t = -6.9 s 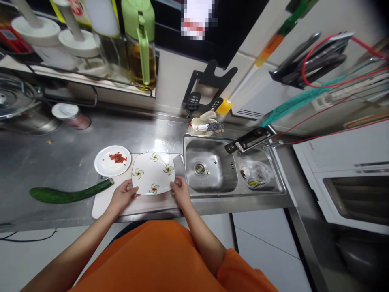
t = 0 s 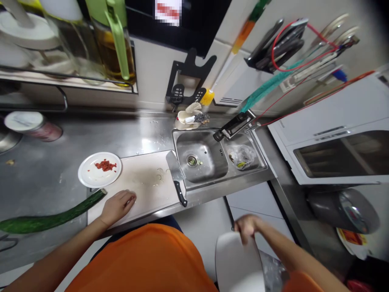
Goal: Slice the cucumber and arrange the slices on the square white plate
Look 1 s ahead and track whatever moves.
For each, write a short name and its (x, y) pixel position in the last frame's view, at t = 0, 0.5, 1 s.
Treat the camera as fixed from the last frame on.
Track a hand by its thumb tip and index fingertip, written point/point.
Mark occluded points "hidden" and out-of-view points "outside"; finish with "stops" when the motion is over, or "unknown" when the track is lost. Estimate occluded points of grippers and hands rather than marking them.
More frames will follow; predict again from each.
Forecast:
plain square white plate: (239, 266) (164, 148) (145, 141)
right hand: (230, 229)/(231, 223) (175, 150)/(174, 148) (157, 146)/(155, 143)

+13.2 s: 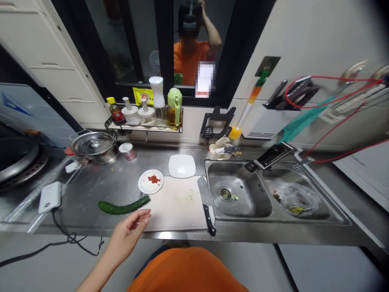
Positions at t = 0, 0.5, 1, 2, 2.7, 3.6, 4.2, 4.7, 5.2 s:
long green cucumber: (125, 209) (122, 210) (126, 209) (157, 211) (158, 212) (158, 209) stops
kitchen knife with black handle: (207, 203) (207, 203) (207, 203) (193, 207) (192, 207) (192, 202) stops
left hand: (148, 217)/(150, 211) (142, 206)/(142, 198) (149, 202)/(150, 196) (180, 205)/(182, 198) (181, 205)/(183, 199) (180, 200)/(182, 195) stops

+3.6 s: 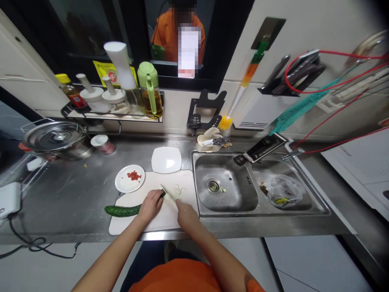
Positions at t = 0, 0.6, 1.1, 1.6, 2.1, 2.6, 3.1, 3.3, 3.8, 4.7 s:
right hand: (182, 211)/(176, 204) (187, 218)/(180, 211) (187, 218)/(179, 212) (187, 214)/(179, 211) (183, 209)/(176, 206) (180, 205)/(173, 202) (186, 213)/(177, 208) (186, 212)/(178, 209) (180, 207)/(174, 205) (186, 214)/(178, 209)

